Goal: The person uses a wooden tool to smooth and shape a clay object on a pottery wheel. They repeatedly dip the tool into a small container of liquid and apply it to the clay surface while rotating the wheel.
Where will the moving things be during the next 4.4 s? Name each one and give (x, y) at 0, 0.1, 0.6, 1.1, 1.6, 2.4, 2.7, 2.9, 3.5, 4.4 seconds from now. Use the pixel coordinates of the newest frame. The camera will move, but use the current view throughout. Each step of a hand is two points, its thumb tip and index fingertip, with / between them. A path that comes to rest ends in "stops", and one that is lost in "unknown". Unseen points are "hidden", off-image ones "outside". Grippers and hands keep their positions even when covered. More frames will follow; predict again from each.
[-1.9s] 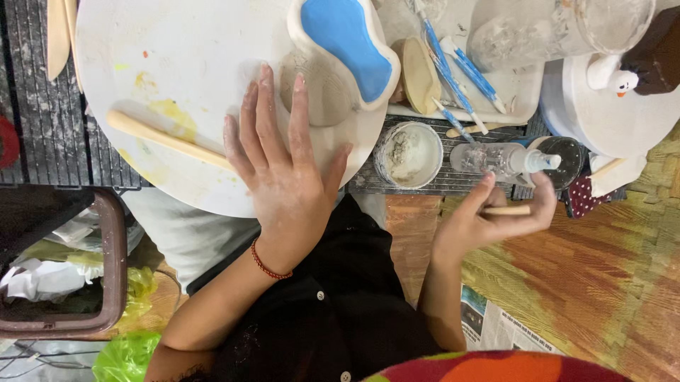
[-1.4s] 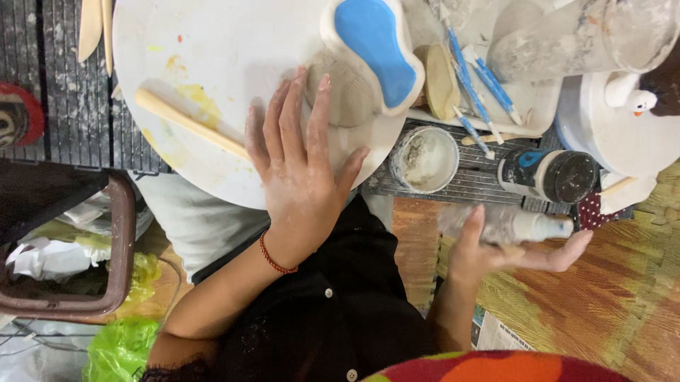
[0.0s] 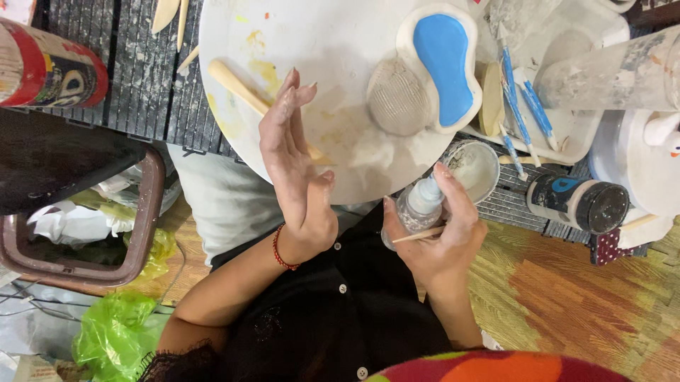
wooden sculpting tool: (419, 236) (415, 230) (432, 235) (469, 246) (542, 228) (512, 233) (506, 210) (509, 204) (450, 209) (434, 207)
small clear spray bottle: (415, 208) (413, 205) (424, 213) (454, 224) (545, 210) (567, 188) stops
left hand: (331, 166)/(287, 102) (329, 171)/(288, 105) (330, 169)/(299, 105) (348, 162)/(328, 107) (395, 160)/(399, 95) (403, 180)/(401, 97) (405, 175)/(407, 95) (405, 174)/(404, 93) (405, 175)/(404, 92) (402, 179)/(402, 93)
right hand: (386, 200)/(445, 172) (385, 198)/(440, 166) (402, 203)/(468, 173) (440, 215)/(526, 200) (515, 195)/(617, 205) (539, 251)/(507, 208) (551, 228)/(512, 195) (512, 198)/(507, 193) (436, 184)/(454, 178) (420, 174)/(433, 171)

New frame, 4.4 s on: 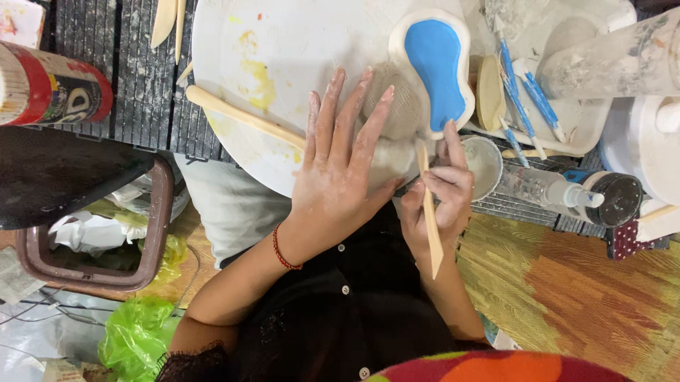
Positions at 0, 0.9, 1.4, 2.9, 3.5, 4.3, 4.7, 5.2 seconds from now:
wooden sculpting tool: (429, 208) (487, 131) (490, 98) (620, 59) (641, 39) outside outside outside
blue and white clay piece with grey disc: (420, 82) (420, 82) (417, 48) outside (321, 8) (355, 21) (350, 52) (360, 64)
left hand: (396, 181)/(387, 95) (400, 181)/(381, 86) (400, 158)/(351, 59) outside outside outside (320, 12)/outside (336, 25)/outside
right hand: (414, 176)/(428, 171) (420, 140)/(475, 126) (430, 106)/(489, 90) (485, 77)/(592, 25) (467, 22)/(592, 2) outside outside/(632, 66) (623, 119)/(617, 71)

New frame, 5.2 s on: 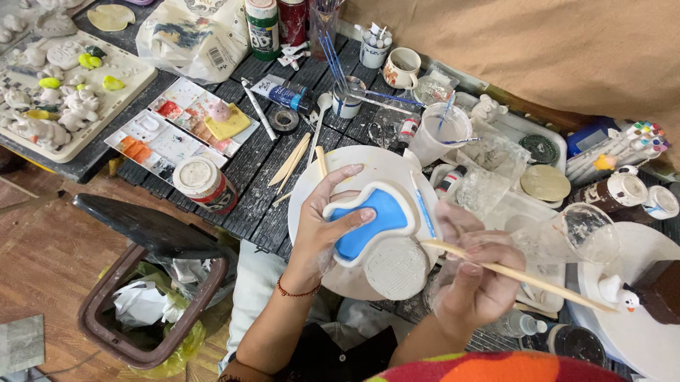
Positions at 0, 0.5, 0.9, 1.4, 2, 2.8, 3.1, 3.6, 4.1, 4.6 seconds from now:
wooden sculpting tool: (517, 275) (497, 278) (500, 278) (501, 274) (512, 257) (520, 261) (511, 270) (514, 274) (509, 297) (490, 299)
left hand: (373, 216)/(360, 168) (372, 216)/(360, 169) (370, 214)/(357, 169) (374, 217)/(363, 171) (379, 214)/(371, 174) (379, 218)/(368, 176) (379, 220)/(369, 178) (376, 221)/(351, 177) (376, 223)/(348, 181) (374, 220)/(346, 179)
right hand: (472, 260)/(474, 248) (446, 252)/(441, 247) (451, 251)/(449, 239) (450, 252)/(447, 248) (469, 244)/(469, 235) (480, 250)/(479, 240) (464, 257)/(461, 249) (462, 256)/(461, 243) (459, 254)/(470, 245) (433, 257)/(437, 248)

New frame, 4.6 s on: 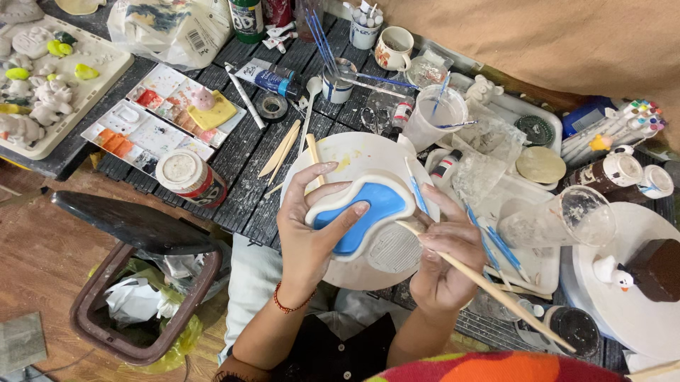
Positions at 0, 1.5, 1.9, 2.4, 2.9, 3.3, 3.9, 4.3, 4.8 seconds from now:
wooden sculpting tool: (484, 284) (507, 267) (503, 274) (512, 261) (512, 262) (509, 271) (496, 259) (496, 263) (496, 309)
blue and white clay piece with grey disc: (372, 223) (376, 234) (374, 238) (375, 241) (377, 237) (374, 241) (374, 240) (370, 250) (370, 249)
left hand: (364, 208)/(335, 166) (368, 210)/(368, 179) (368, 215)/(369, 179) (369, 220)/(368, 182) (372, 214)/(374, 181) (366, 218)/(367, 184) (372, 213)/(382, 183) (373, 220)/(389, 192) (371, 221)/(383, 190)
right hand: (427, 244)/(430, 235) (464, 252)/(462, 238) (463, 263)/(460, 248) (475, 256)/(468, 246) (468, 250)/(467, 238) (467, 262)/(466, 253) (465, 252)/(461, 241) (474, 274)/(462, 252) (448, 292)/(453, 274)

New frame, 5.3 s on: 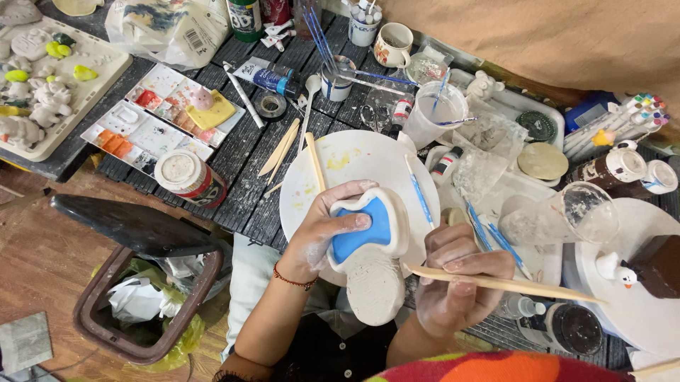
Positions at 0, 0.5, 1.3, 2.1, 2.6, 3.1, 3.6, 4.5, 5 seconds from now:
wooden sculpting tool: (504, 284) (500, 274) (490, 258) (480, 227) (481, 236) (489, 240) (526, 247) (498, 261) (466, 277)
blue and white clay piece with grey disc: (369, 249) (371, 252) (373, 252) (370, 227) (377, 201) (404, 201) (416, 222) (369, 204) (369, 206)
left hand: (366, 223)/(375, 189) (369, 228)/(376, 191) (372, 230)/(378, 193) (366, 202)/(368, 173) (354, 181)/(357, 156) (376, 215)/(366, 181) (385, 218)/(394, 201) (344, 207)/(347, 182) (343, 204)/(367, 185)
right hand: (463, 281)/(461, 266) (459, 272)/(454, 265) (454, 256)/(450, 253) (470, 225)/(454, 231) (489, 229)/(477, 199) (506, 225)/(492, 189) (538, 233)/(523, 198) (487, 239)/(477, 238) (453, 247)/(460, 248)

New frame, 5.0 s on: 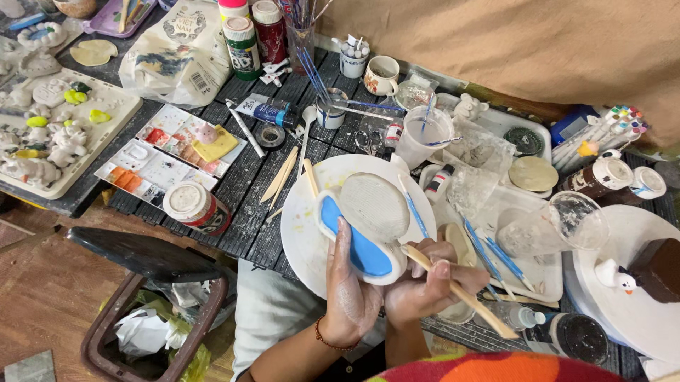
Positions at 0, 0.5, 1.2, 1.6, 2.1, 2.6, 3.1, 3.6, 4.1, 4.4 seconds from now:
wooden sculpting tool: (459, 291) (455, 304) (471, 309) (463, 309) (470, 311) (463, 315) (470, 313) (485, 320) (484, 306) (462, 314)
blue and white clay piece with grey disc: (363, 228) (371, 234) (375, 240) (368, 239) (372, 244) (367, 239) (356, 245) (353, 248) stops
left hand: (338, 227)/(361, 208) (349, 229)/(367, 209) (352, 232)/(371, 215) (345, 232)/(360, 211) (350, 234)/(365, 214) (341, 234)/(349, 213) (330, 247)/(332, 226) (327, 252)/(326, 232) stops
right hand: (444, 261)/(452, 263) (444, 273)/(453, 277) (470, 292)/(474, 292) (441, 276)/(459, 275) (465, 285)/(465, 284) (421, 287)/(434, 287) (423, 293)/(423, 281) (444, 304)/(443, 289) (433, 284)/(432, 280) (427, 299)/(429, 285)

